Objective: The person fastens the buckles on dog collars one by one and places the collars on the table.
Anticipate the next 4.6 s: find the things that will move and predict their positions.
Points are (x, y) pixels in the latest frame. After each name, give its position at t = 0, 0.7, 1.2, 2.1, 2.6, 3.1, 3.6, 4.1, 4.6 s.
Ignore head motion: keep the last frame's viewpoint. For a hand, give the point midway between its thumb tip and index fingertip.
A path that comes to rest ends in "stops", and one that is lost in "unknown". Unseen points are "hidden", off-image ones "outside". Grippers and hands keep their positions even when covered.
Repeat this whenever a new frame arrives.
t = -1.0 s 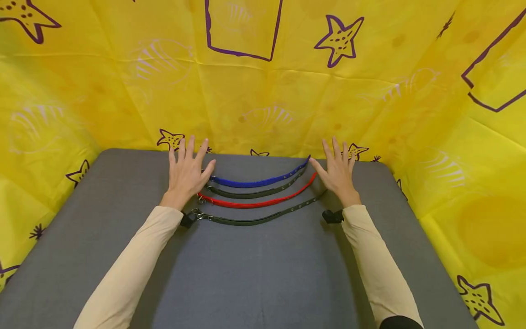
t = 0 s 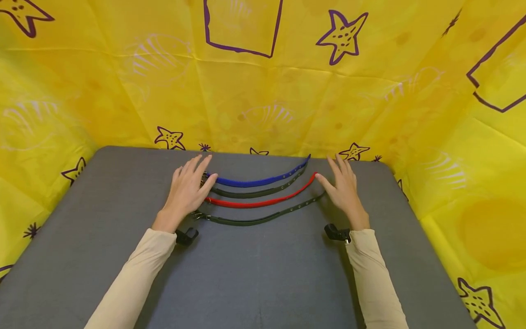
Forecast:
left hand: (209, 165) (208, 190) (200, 214) (195, 213) (195, 211) (197, 207) (200, 200) (202, 194) (210, 194)
right hand: (321, 165) (320, 184) (316, 194) (319, 194) (321, 199) (317, 190) (318, 186) (310, 182) (300, 184)

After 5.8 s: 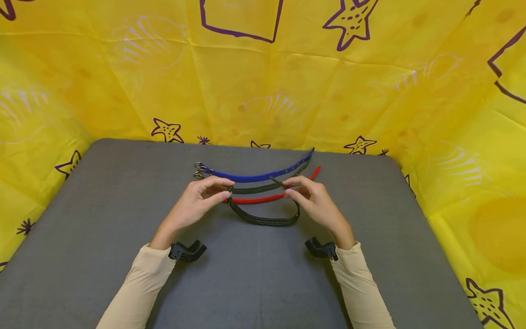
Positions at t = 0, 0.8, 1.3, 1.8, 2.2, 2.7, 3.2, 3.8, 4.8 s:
dark green dog collar: (273, 222) (268, 231) (267, 231) (266, 231) stops
left hand: (228, 192) (234, 196) (232, 191) (235, 194) (239, 198) (241, 203) (244, 207) (247, 209) (238, 209)
right hand: (282, 190) (269, 199) (266, 201) (263, 202) (261, 204) (259, 207) (257, 210) stops

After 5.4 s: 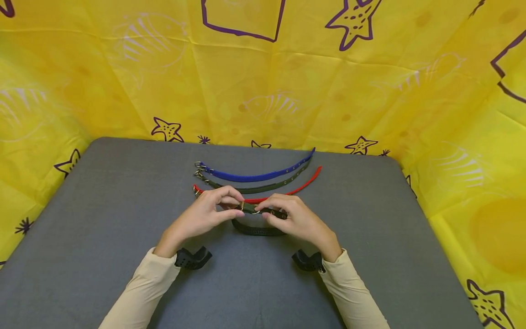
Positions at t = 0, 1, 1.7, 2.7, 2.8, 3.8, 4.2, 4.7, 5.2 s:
left hand: (240, 211) (243, 209) (225, 198) (236, 210) (236, 210) (243, 218) (242, 212) (239, 217) (239, 211)

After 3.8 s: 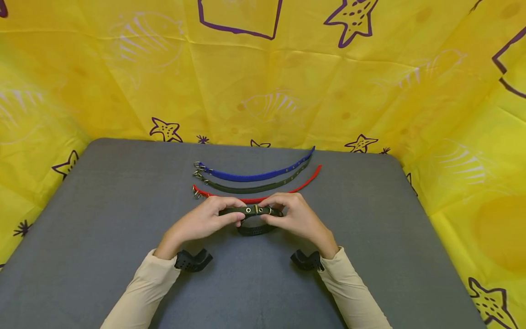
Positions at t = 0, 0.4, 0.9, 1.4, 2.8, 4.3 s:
dark green dog collar: (256, 231) (256, 231) (255, 231) (259, 230) (258, 231) (245, 242)
left hand: (242, 218) (241, 212) (238, 217) (238, 212) (250, 211) (252, 211)

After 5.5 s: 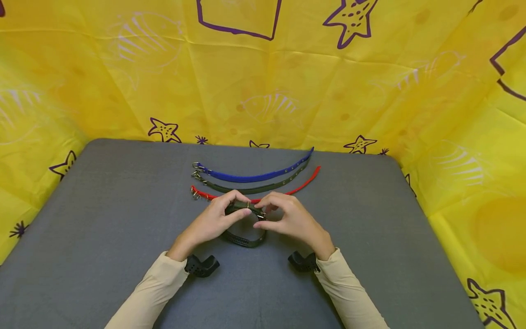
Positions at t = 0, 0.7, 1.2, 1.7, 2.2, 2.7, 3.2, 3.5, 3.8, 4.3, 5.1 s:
dark green dog collar: (242, 242) (244, 242) (244, 242) (220, 236) (198, 227) (180, 225) (165, 219) (165, 217) (166, 218) (153, 212) (153, 212)
red dog collar: (256, 201) (256, 201) (256, 201) (256, 201) (256, 201) (264, 200) (268, 204) (267, 206) (266, 209) (262, 212) (261, 209)
left hand: (248, 210) (246, 208) (242, 206) (222, 198) (196, 187) (173, 184) (149, 182) (148, 183) (147, 182) (170, 181) (198, 195)
right hand: (252, 220) (257, 212) (255, 212) (269, 203) (288, 194) (292, 197) (298, 201) (295, 203) (292, 206) (287, 209) (299, 204)

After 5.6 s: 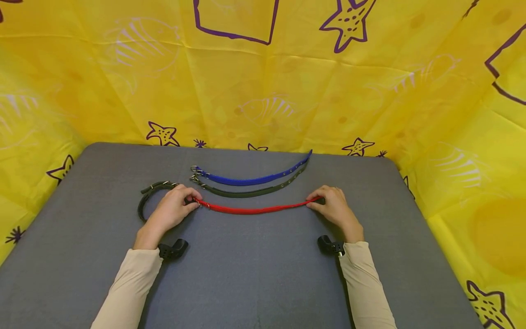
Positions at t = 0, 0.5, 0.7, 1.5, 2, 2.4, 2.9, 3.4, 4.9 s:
left hand: (195, 203) (192, 200) (189, 199) (185, 191) (181, 185) (181, 184) (188, 184) (193, 185) (200, 181)
right hand: (305, 204) (305, 203) (310, 203) (309, 203) (313, 201) (312, 199) (313, 187) (309, 179) (294, 187)

